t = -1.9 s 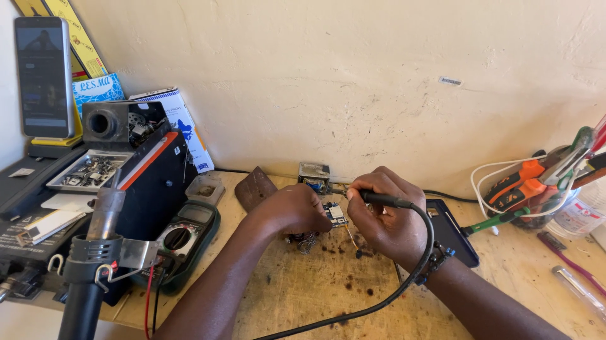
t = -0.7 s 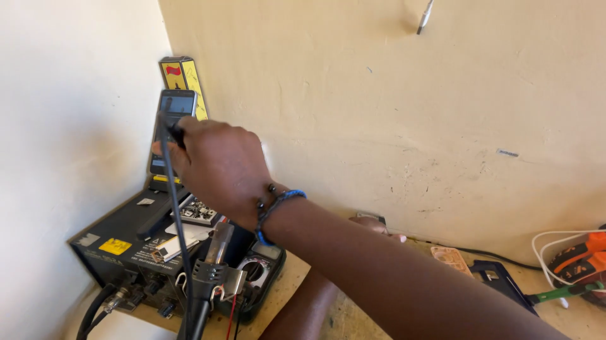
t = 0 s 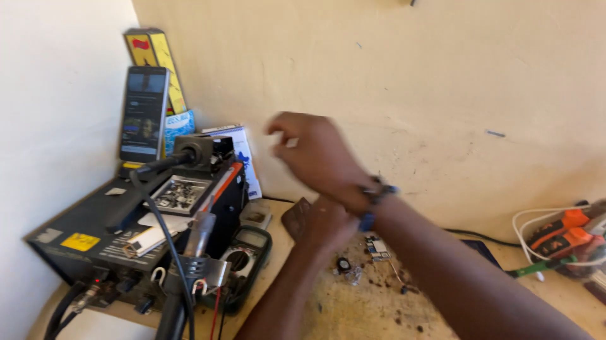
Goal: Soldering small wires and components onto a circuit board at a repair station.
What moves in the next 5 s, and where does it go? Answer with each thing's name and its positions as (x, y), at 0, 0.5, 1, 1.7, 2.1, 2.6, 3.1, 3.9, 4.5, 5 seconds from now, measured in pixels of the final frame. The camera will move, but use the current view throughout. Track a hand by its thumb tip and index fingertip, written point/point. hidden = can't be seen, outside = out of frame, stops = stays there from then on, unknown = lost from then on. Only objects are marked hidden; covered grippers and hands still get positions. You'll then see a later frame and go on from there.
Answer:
small circuit board with dangling wires: (377, 248) (351, 241) (350, 234) (371, 197) (372, 198) (371, 200) (373, 200) (361, 199) stops
left hand: (355, 205)/(353, 194) (334, 192)/(336, 189) (336, 195)/(340, 195) (361, 230)/(366, 219) (361, 222)/(369, 219) (363, 234)/(365, 223) (356, 215)/(356, 214) (345, 199)/(349, 193) (349, 211)/(351, 193) (350, 208)/(350, 193)
right hand: (280, 151)/(268, 132) (359, 252)/(355, 233) (351, 240)/(342, 212) (376, 192)/(375, 175) (378, 193)/(376, 176) (377, 194)/(376, 175) (372, 209)/(372, 188) (372, 202)/(367, 192) (369, 201)/(371, 191) (372, 199)/(371, 188)

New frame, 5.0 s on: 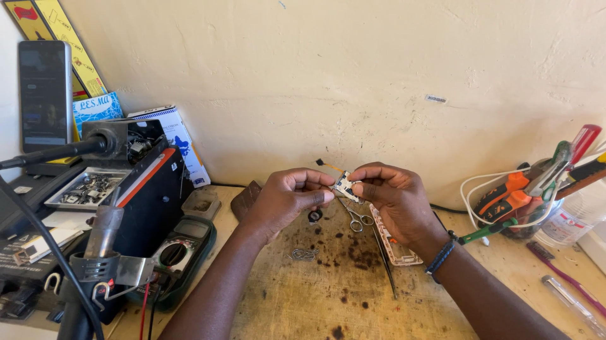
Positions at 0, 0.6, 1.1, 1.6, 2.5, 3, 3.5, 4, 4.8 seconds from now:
small circuit board with dangling wires: (347, 188) (348, 187) (344, 185) (341, 188) (342, 191) (342, 190) (361, 201) (345, 231) (338, 229)
left hand: (332, 197)/(332, 183) (332, 200)/(332, 191) (330, 198)/(330, 191) (332, 196)/(335, 187) (327, 194)/(332, 187) (326, 195)/(332, 190) (330, 209)/(335, 206) (320, 224)/(320, 225) (318, 200)/(321, 201)
right hand: (353, 188)/(353, 178) (350, 189)/(353, 178) (347, 186)/(350, 174) (342, 192)/(347, 179) (340, 194)/(351, 174) (339, 195)/(350, 174) (356, 189)/(357, 175) (391, 202)/(384, 198) (339, 236)/(348, 231)

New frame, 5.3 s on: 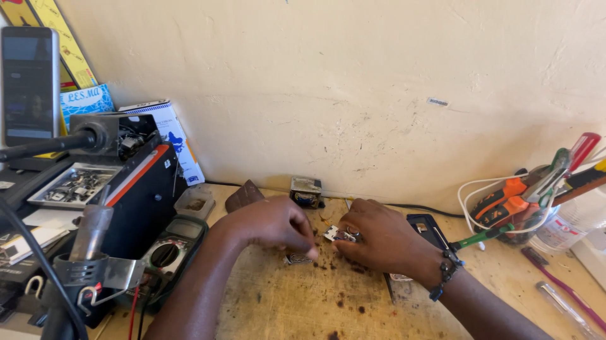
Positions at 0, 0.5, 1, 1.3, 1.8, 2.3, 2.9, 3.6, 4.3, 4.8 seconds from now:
black soldering iron: (64, 144) (64, 144) (64, 144) (64, 144) (64, 144) (64, 144) (64, 144) (71, 157) (351, 80) (298, 188)
small circuit board with dangling wires: (335, 234) (338, 233) (341, 213) (350, 207) (351, 206) (337, 182) (354, 191) (366, 199) (253, 145) (245, 182)
small coil of solder wire: (296, 258) (259, 259) (265, 264) stops
left hand: (316, 250)/(313, 247) (268, 257)/(271, 253) (339, 215)/(342, 201) (342, 216)/(346, 201) (339, 215)/(347, 196) (333, 194)/(335, 189) (354, 199)/(354, 188) (373, 213)/(366, 195) (260, 148)/(263, 147) (250, 188)/(251, 188)
right hand: (335, 242)/(345, 235) (329, 247)/(347, 230) (348, 208)/(345, 196) (358, 194)/(357, 187) (360, 195)/(360, 188) (378, 170)/(368, 167) (382, 151)/(377, 153) (81, 160)/(86, 150) (413, 41)/(370, 75) (290, 186)/(302, 181)

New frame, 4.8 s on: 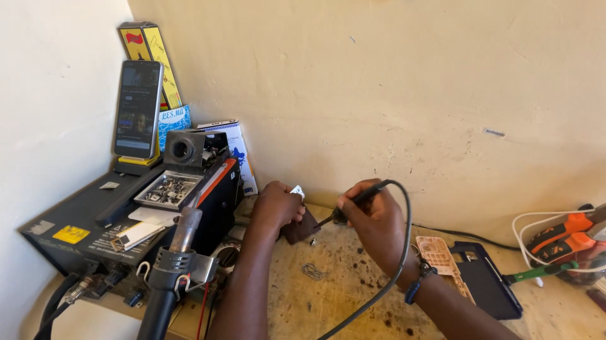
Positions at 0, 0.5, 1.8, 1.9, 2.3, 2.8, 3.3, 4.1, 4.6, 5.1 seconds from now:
black soldering iron: (352, 201) (344, 202) (347, 203) (348, 201) (349, 205) (399, 199) (433, 206) (409, 238) (400, 239) (400, 239)
small circuit board with dangling wires: (296, 193) (297, 195) (296, 196) (297, 198) (298, 198) (302, 191) (347, 200) stops
left hand: (299, 199)/(299, 199) (296, 202)/(296, 200) (297, 203)/(299, 202) (298, 204)/(298, 202) (297, 204)/(298, 203) (304, 192)/(305, 191) (348, 185)/(349, 187) (349, 188)/(355, 181) stops
right hand: (342, 199)/(353, 196) (328, 199)/(336, 205) (334, 196)/(336, 208) (338, 193)/(339, 204) (337, 200)/(338, 210) (386, 191)/(386, 193) (409, 205)/(413, 197) (385, 232)/(385, 226) (379, 238)/(380, 226) (377, 238)/(379, 226)

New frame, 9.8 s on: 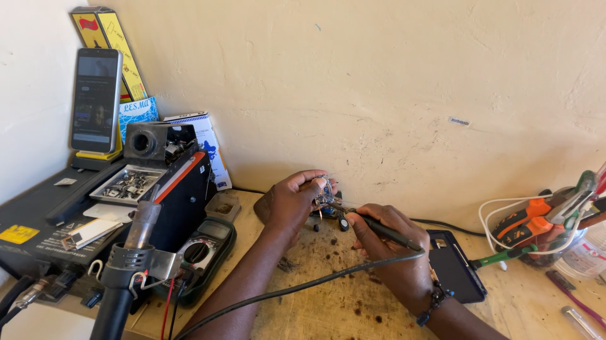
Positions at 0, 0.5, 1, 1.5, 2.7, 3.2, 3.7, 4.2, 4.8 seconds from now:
black soldering iron: (373, 225) (373, 224) (374, 225) (379, 225) (400, 206) (391, 218) (389, 217) (384, 218) (383, 219)
small circuit board with dangling wires: (324, 192) (323, 191) (323, 192) (324, 192) (331, 199) (332, 205) stops
left hand: (324, 180)/(328, 174) (323, 180)/(328, 174) (323, 180)/(328, 173) (322, 180)/(327, 173) (333, 199)/(334, 189) (334, 202)/(336, 193) stops
right hand: (352, 221)/(354, 210) (354, 223)/(356, 210) (355, 222)/(357, 211) (359, 220)/(360, 213) (381, 204)/(386, 193) (374, 217)/(378, 204) (371, 217)/(375, 207) stops

